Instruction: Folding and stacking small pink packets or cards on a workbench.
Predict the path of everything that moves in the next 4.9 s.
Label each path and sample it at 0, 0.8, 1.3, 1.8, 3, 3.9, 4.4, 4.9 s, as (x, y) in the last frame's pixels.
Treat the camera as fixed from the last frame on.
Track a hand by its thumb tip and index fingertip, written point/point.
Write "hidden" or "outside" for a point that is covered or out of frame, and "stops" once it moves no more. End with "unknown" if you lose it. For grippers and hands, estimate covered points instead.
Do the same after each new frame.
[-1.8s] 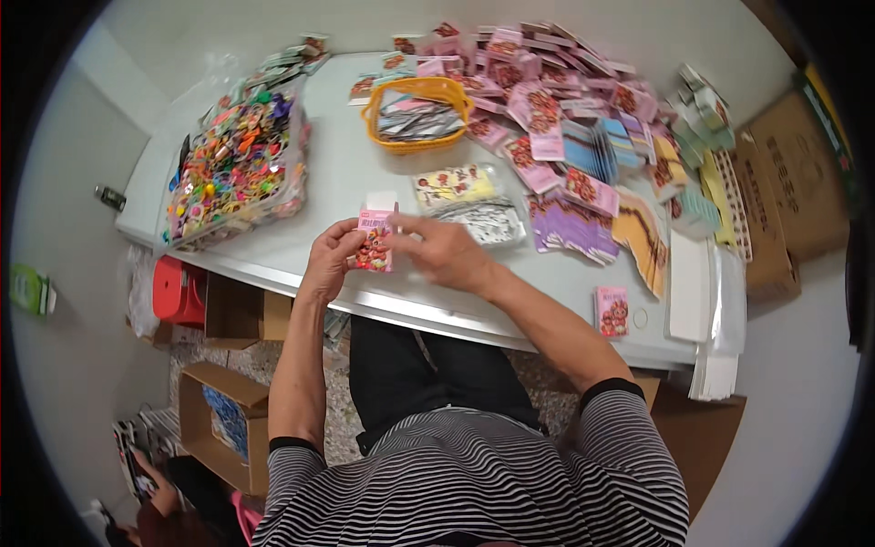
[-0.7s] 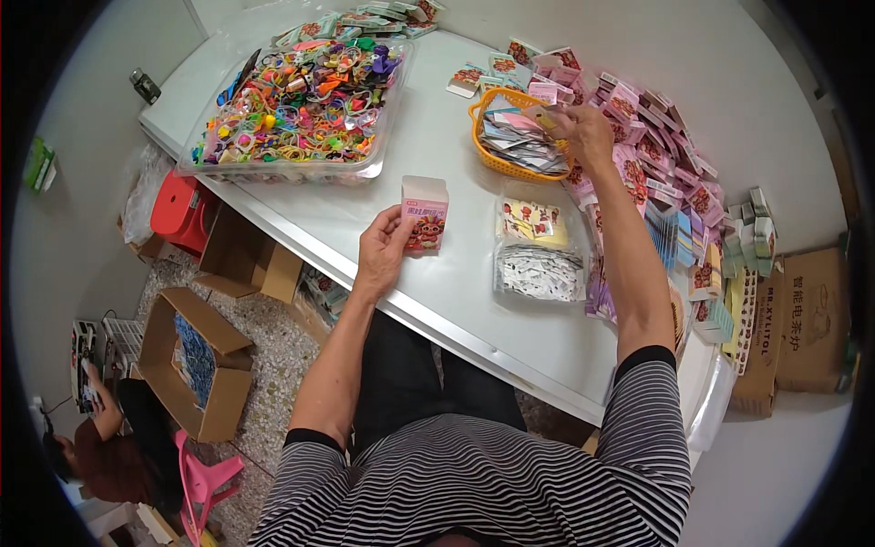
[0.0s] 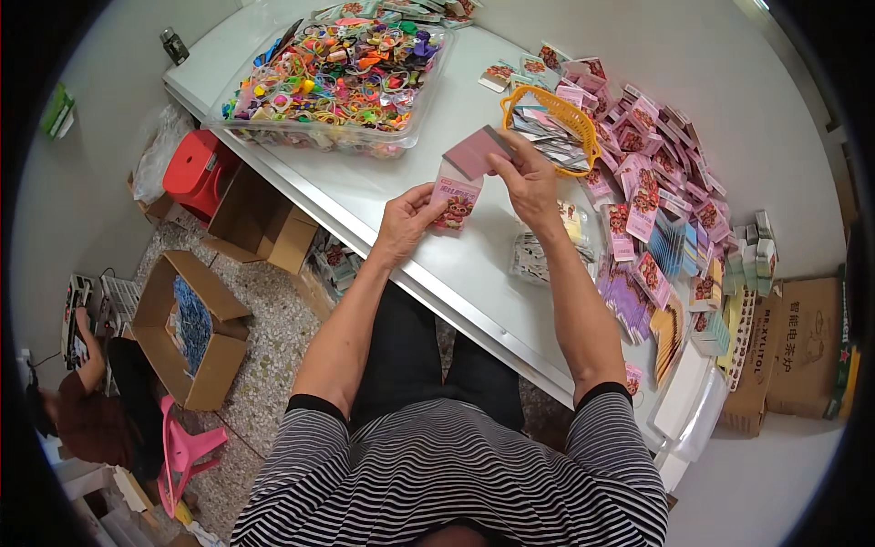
red toy with pale cord: hidden hidden hidden hidden hidden (415, 67) (476, 128) (461, 181)
right hand: (490, 159)/(494, 130) (562, 186)/(561, 173) (664, 264)/(670, 250) (660, 261)/(667, 249) (409, 83)/(406, 73) (426, 49)/(424, 62) (494, 103)/(484, 115) (467, 173)/(472, 171)

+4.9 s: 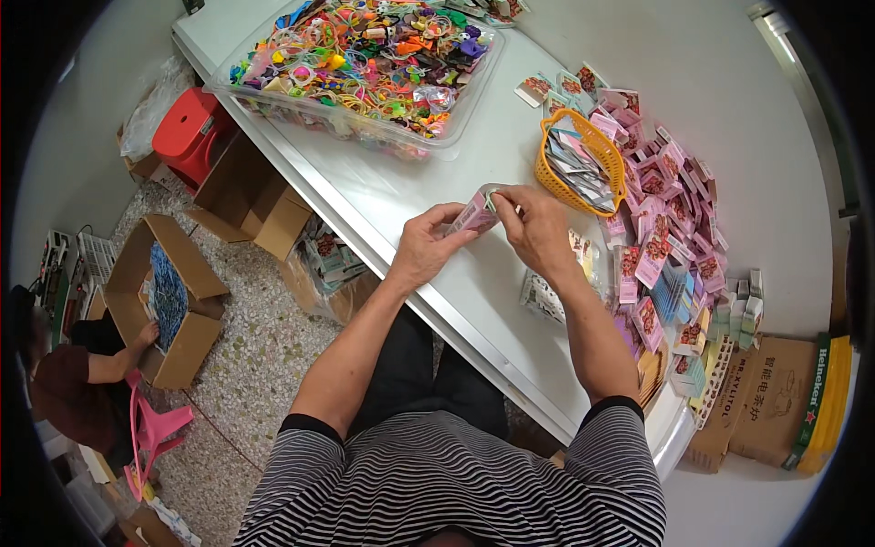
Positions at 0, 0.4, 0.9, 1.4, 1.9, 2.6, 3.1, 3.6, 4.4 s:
right hand: (500, 197)/(502, 194) (489, 215)/(493, 217) (474, 247)/(476, 223) (572, 242)/(572, 224) (578, 257)/(579, 246) (569, 220)/(566, 210) (508, 236)/(493, 228) (577, 284)/(574, 276) (588, 268)/(583, 268)

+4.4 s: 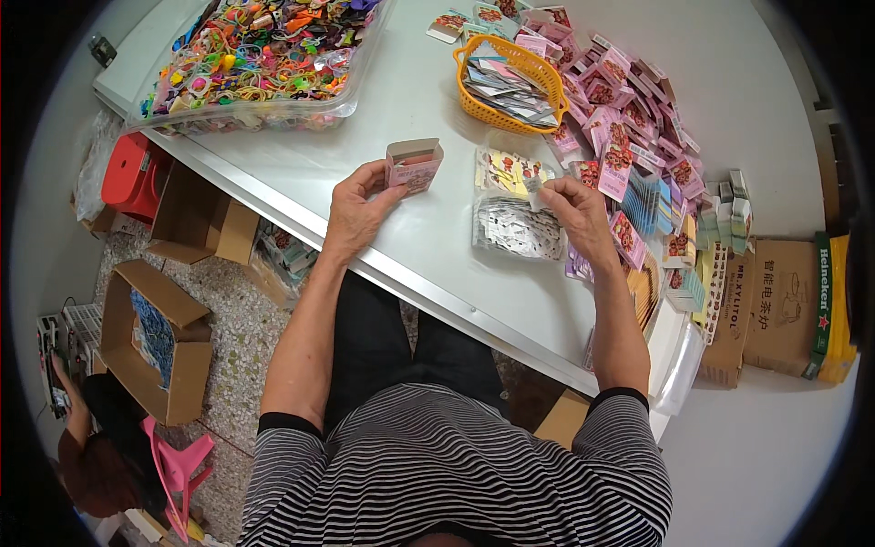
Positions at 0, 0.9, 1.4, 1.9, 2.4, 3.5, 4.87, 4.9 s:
pink carton box: (413, 167) (418, 174) (419, 180) (415, 185) (413, 188) (414, 193) (600, 348) (600, 348)
left hand: (403, 189)/(399, 164) (407, 193)/(406, 169) (404, 197)/(409, 170) (403, 173)/(405, 159) (398, 178)/(399, 160) (394, 195)/(398, 178) (398, 163)/(390, 159) (397, 163)/(390, 159)
right hand: (542, 191)/(538, 193) (445, 172)/(441, 161) (441, 173)/(436, 161) (437, 170)/(424, 159) (433, 177)/(424, 166) (430, 205)/(416, 188) (630, 293)/(647, 282) (626, 276)/(642, 264)

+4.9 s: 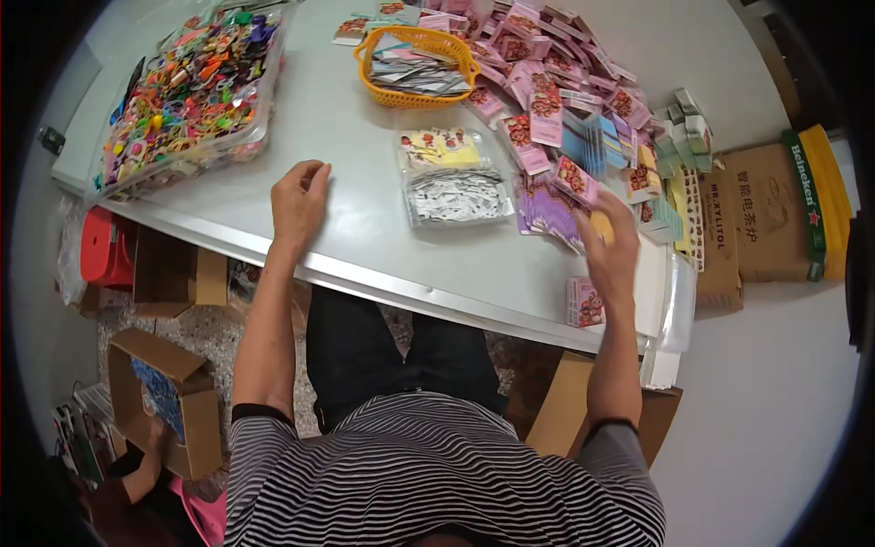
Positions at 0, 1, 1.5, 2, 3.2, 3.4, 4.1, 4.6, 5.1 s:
pink carton box: (544, 107) (398, 145) (342, 167) (355, 177) (339, 175) (338, 170) (341, 170) (343, 171) (349, 168)
flat pink and grey packet: hidden hidden hidden hidden (450, 28) (422, 38) (307, 110) hidden hidden
left hand: (330, 168)/(325, 166) (371, 207)/(351, 171) (322, 178)/(307, 169) (325, 184)/(306, 176) (320, 178)/(308, 170) (320, 177)/(308, 169) (319, 176)/(314, 163) stops
right hand: (584, 219)/(599, 203) (373, 178)/(390, 163) (246, 71)/(250, 61) (261, 28)/(269, 21) (443, 23)/(455, 24) (430, 24)/(454, 33) (318, 104)/(314, 75) (316, 136)/(310, 125) (247, 69)/(248, 63)

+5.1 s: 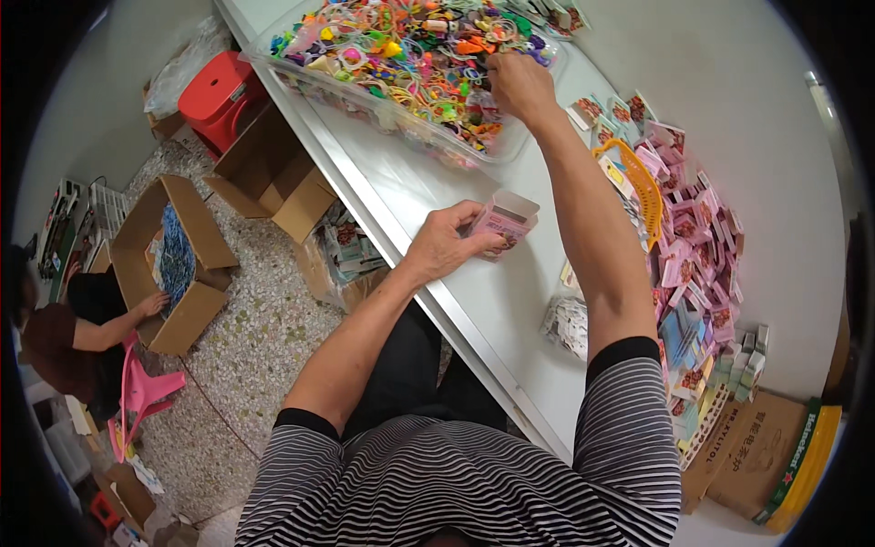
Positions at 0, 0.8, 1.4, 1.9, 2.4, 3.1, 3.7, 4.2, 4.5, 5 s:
dark round toy: hidden (595, 144) (491, 225) hidden hidden hidden hidden hidden hidden hidden
small yellow sticker: hidden hidden hidden hidden hidden (588, 275) (602, 271) (526, 221) hidden hidden
right hand: (489, 72)/(491, 66) (605, 159)/(598, 156) (518, 246)/(517, 233) (542, 246)/(552, 224) (595, 277)/(597, 267) (596, 278)/(597, 276) (605, 274)/(603, 270) (543, 233)/(542, 221) (599, 270)/(599, 262) (585, 333)/(589, 320)

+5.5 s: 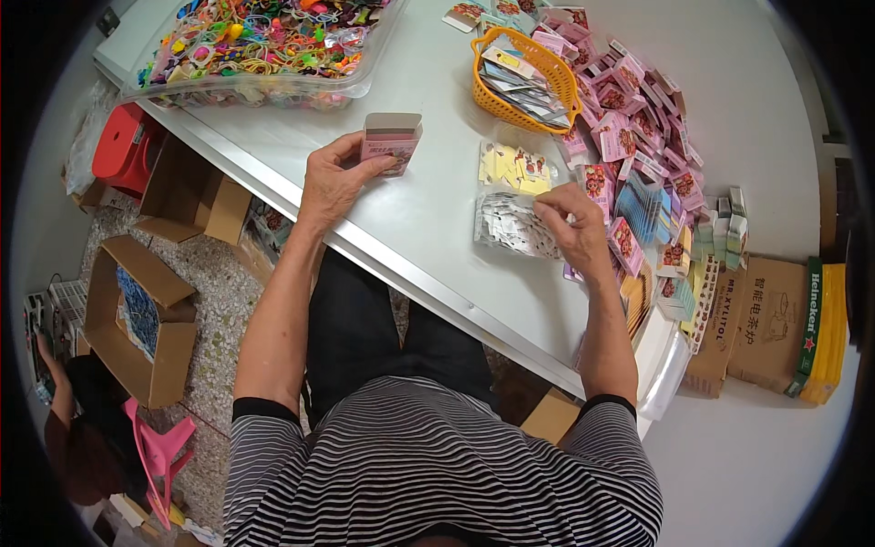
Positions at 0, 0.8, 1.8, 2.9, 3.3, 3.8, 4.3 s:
pink carton box: (390, 145) (395, 146) (393, 160) (387, 166) (387, 167) (386, 168) (404, 174)
small white sachet: (535, 205) (421, 131) hidden hidden hidden hidden hidden
left hand: (389, 160)/(386, 135) (393, 164)/(390, 138) (377, 145)/(384, 144) (372, 157)/(374, 142) (373, 160)/(379, 145) (375, 164)/(382, 148) (377, 176)/(379, 155)
right hand: (539, 210)/(538, 204) (431, 137)/(430, 129) (414, 147)/(405, 132) (416, 155)/(405, 146) (410, 159)/(402, 149) (413, 164)/(402, 149) (421, 185)/(417, 144)

